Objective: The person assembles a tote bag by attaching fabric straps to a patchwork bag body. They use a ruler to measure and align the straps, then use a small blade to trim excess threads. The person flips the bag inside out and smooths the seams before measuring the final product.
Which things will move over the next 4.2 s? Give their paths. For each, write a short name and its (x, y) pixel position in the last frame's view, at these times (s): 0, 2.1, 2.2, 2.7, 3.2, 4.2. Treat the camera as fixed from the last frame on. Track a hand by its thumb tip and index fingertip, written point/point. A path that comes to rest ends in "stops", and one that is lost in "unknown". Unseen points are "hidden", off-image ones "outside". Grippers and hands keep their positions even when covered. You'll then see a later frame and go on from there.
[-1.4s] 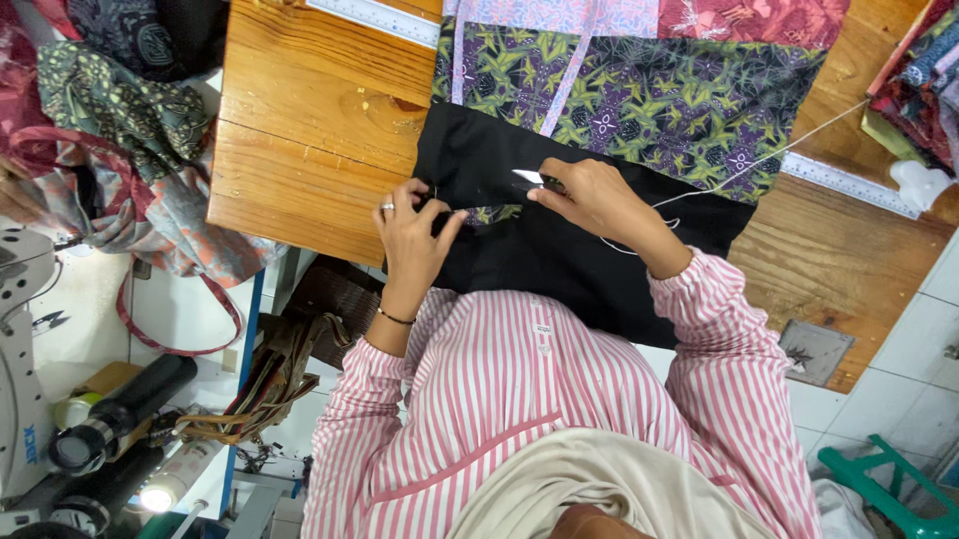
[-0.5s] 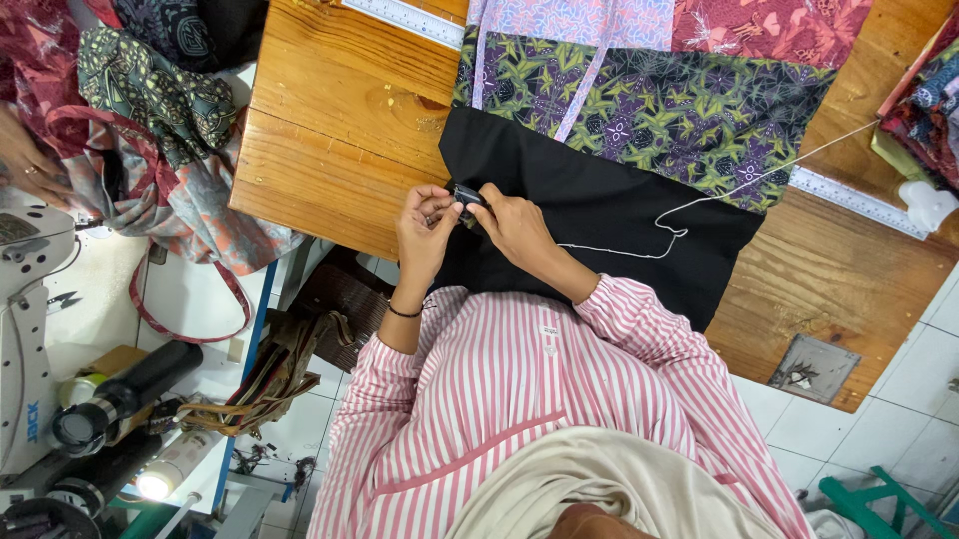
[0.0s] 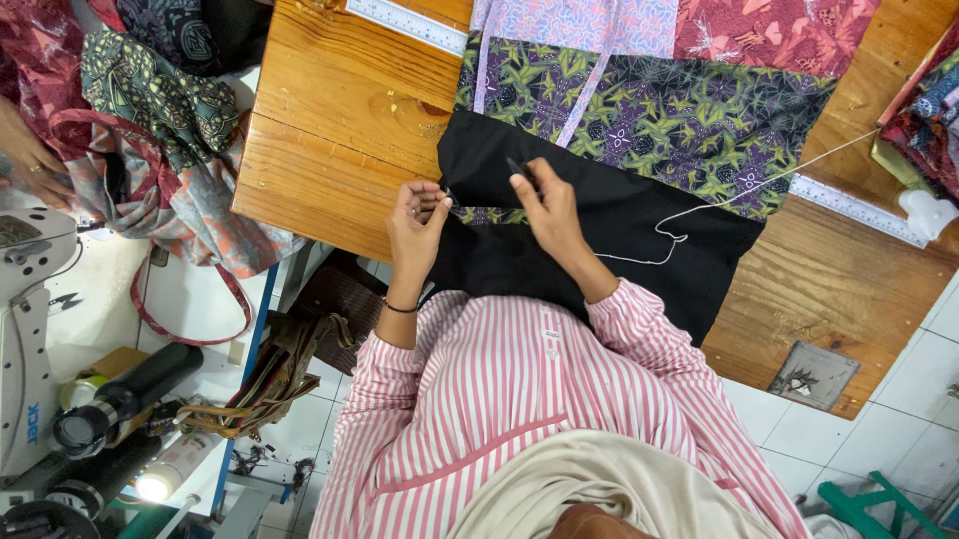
patchwork tote bag: (635, 144) (563, 152) (559, 152) (537, 142) (549, 157) (595, 140)
thread snips: (523, 172) hidden (890, 324) (827, 318) stops
white string: (704, 208) (722, 246) (695, 227) (731, 190) (872, 274) (872, 274)
left hand: (451, 201)/(439, 188) (414, 119)/(408, 114) (407, 114)/(402, 109) (385, 105)/(381, 102) (389, 109)/(385, 106) (494, 46)/outside
right hand: (514, 177)/(522, 181) outside (882, 322)/(890, 327) (766, 222)/(762, 221) (683, 208)/(686, 225) (573, 10)/outside

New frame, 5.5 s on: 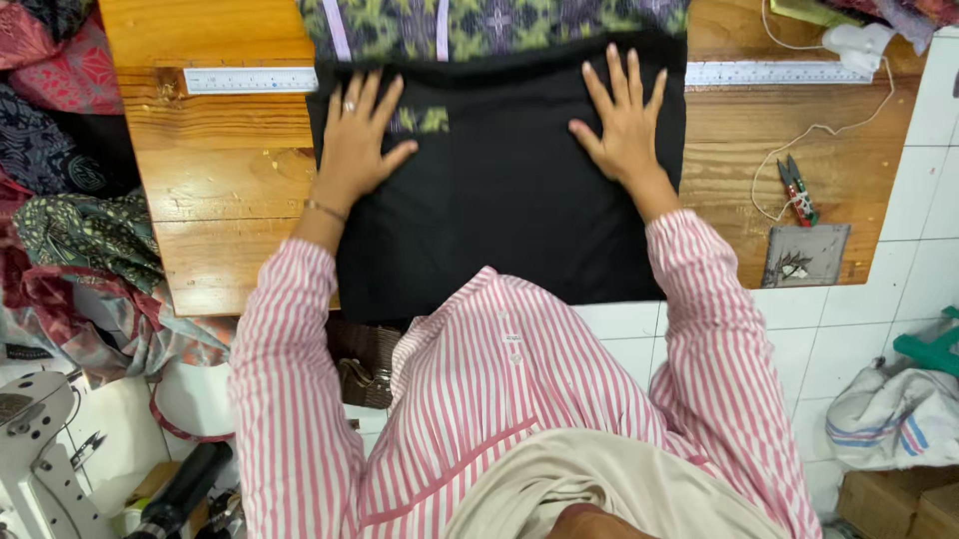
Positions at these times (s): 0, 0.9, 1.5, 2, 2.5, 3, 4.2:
patchwork tote bag: (502, 135) (497, 135) (498, 116) (485, 131) (477, 112) (404, 166) (507, 137)
left hand: (415, 142)/(394, 76) (324, 222)/(293, 195) (486, 218)/(455, 167) (377, 314)/(373, 304) (314, 72)/(301, 51) (411, 193)/(368, 167) (400, 221)/(431, 203)
right hand: (574, 120)/(594, 65) (690, 190)/(690, 176) (542, 199)/(566, 148) (583, 309)/(581, 310) (632, 104)/(649, 106) (592, 158)/(647, 130) (686, 5)/(664, 33)

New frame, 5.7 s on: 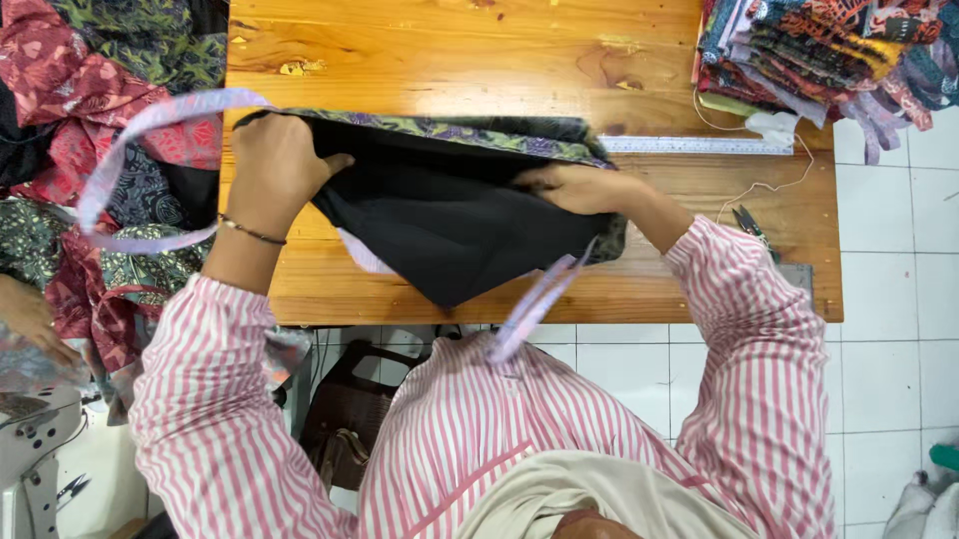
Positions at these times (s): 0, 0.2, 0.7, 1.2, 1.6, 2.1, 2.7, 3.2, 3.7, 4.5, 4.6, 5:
patchwork tote bag: (450, 195) (459, 233) (457, 225) (522, 148) (500, 211) (482, 220) (592, 374) (652, 425) (559, 414) (514, 411) (513, 409) (489, 222)
left hand: (359, 164)/(313, 143) (377, 188)/(372, 192) (425, 284)/(423, 299) (433, 175)/(428, 158) (280, 102)/(343, 117) (379, 206)/(362, 221) (427, 366)/(442, 342) (554, 322)/(557, 316) (532, 325)/(528, 326) (389, 359)/(400, 334) (355, 379)/(357, 351) (381, 206)/(354, 174)
right hand: (533, 185)/(517, 163) (528, 218)/(507, 205) (515, 177)/(516, 166) (687, 185)/(688, 181) (659, 205)/(658, 192) (607, 256)/(612, 239) (785, 378)/(783, 366) (826, 523)/(828, 519) (632, 498)/(630, 485) (649, 458)/(642, 432) (672, 438)/(664, 417) (624, 190)/(617, 167)

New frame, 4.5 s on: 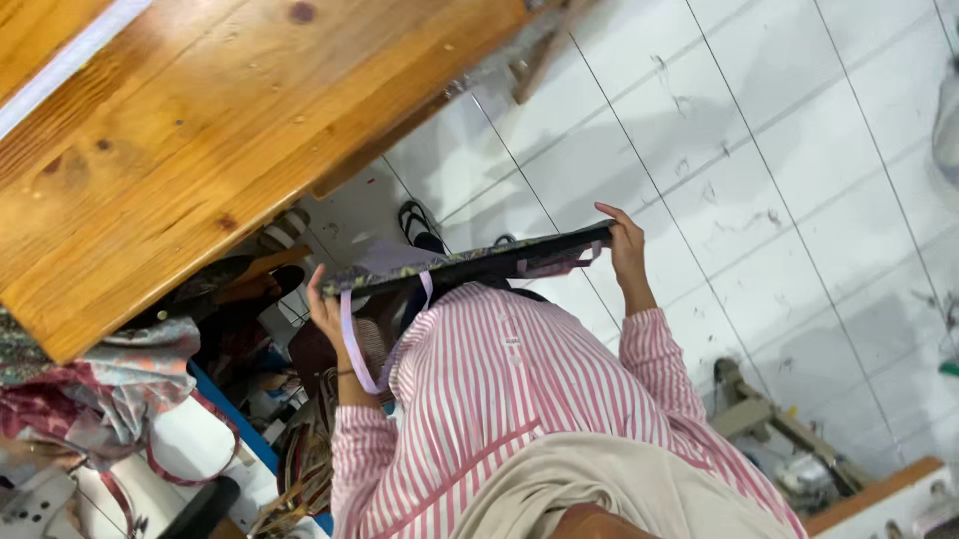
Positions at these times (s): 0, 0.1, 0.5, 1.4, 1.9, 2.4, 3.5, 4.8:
patchwork tote bag: (465, 265) (444, 264) (283, 108) (328, 168) (395, 157) (328, 165) (302, 167) (287, 148)
left hand: (330, 291)/(323, 265) (301, 324)/(282, 301) (193, 164)/(146, 151) (193, 216)/(176, 215) (268, 246)/(263, 253) (190, 200)/(188, 219) (362, 81)/(345, 62) (311, 46)/(315, 21)
right hand: (616, 227)/(598, 208) (615, 195)/(595, 180) outside outside outside/(510, 2) outside outside (411, 48)/(428, 38)

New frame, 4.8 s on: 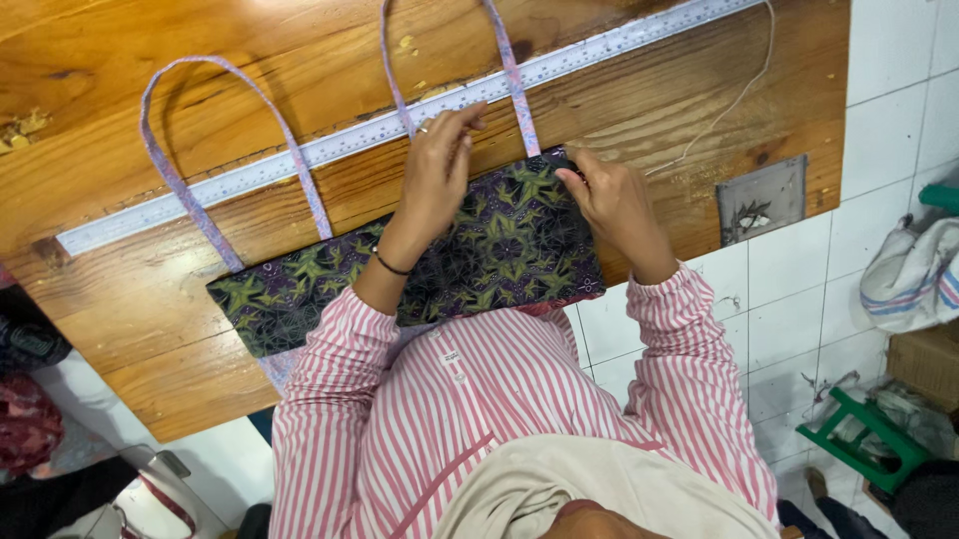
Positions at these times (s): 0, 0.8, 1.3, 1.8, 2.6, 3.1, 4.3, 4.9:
patchwork tote bag: (435, 262) (431, 264) (430, 266) (420, 261) (420, 261) (432, 247) (433, 231) (444, 226)
thread snips: (571, 159) (458, 206) (530, 138) (741, 128) (741, 128) (741, 128) (742, 94) (364, 180)
white string: (734, 102) (678, 115) (684, 100) (667, 134) (667, 134) (667, 134) (674, 122) (615, 148)
left hand: (466, 140)/(480, 117) (442, 208)/(423, 203) (395, 206)/(396, 194) (426, 270)/(382, 227) (364, 234)/(351, 208) (290, 239)/(233, 214) (290, 211)/(259, 191) (295, 158)/(285, 160)
right hand: (561, 169)/(574, 157) (475, 205)/(499, 207) (551, 136)/(560, 132) (507, 236)/(507, 232) (522, 218)/(517, 225) (558, 139)/(585, 85) (735, 57)/(775, 50) (396, 145)/(413, 141)

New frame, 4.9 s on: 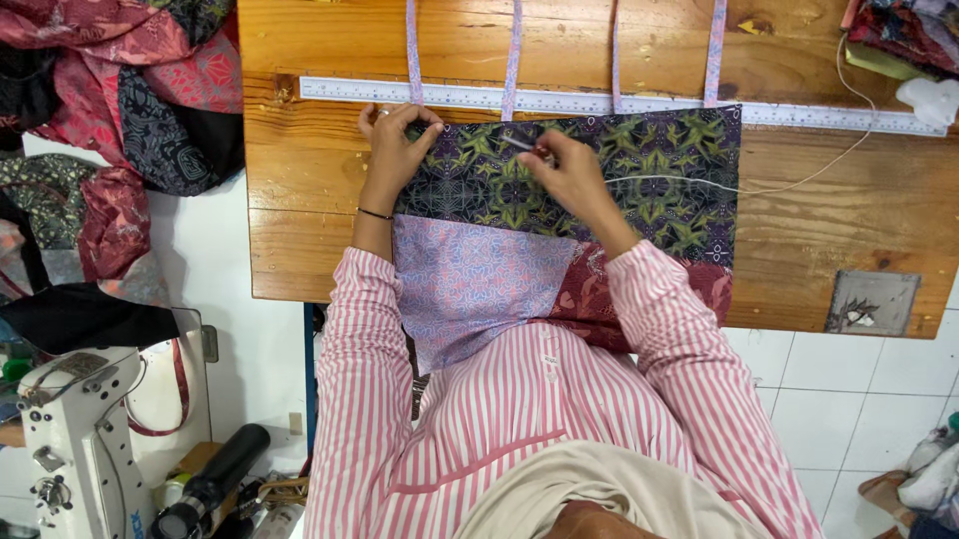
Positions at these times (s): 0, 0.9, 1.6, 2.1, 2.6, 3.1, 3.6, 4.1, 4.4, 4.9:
patchwork tote bag: (562, 225) (561, 227) (522, 200) (482, 123) (558, 134) (627, 175) (549, 236) (533, 220) (546, 229) (550, 226)
thread snips: (530, 148) (533, 114) (836, 224) stops
white string: (779, 189) (776, 161) (905, 208) stops
left hand: (444, 129)/(434, 128) (434, 138)/(417, 115) (470, 209)/(447, 138) (528, 217)/(519, 165) (553, 311)/(562, 295) (440, 299)/(442, 268) (473, 244)/(468, 204) (397, 165)/(376, 128) (387, 159)/(362, 156) (402, 179)/(378, 141)
right hand: (532, 153)/(544, 157) (556, 122)/(565, 134) (602, 213)/(616, 166) (576, 191)/(608, 154) (765, 63)/(774, 38) (488, 16)/outside (560, 248)/(577, 211) (724, 147)/(732, 120) (720, 141)/(712, 150) (694, 179)/(705, 149)

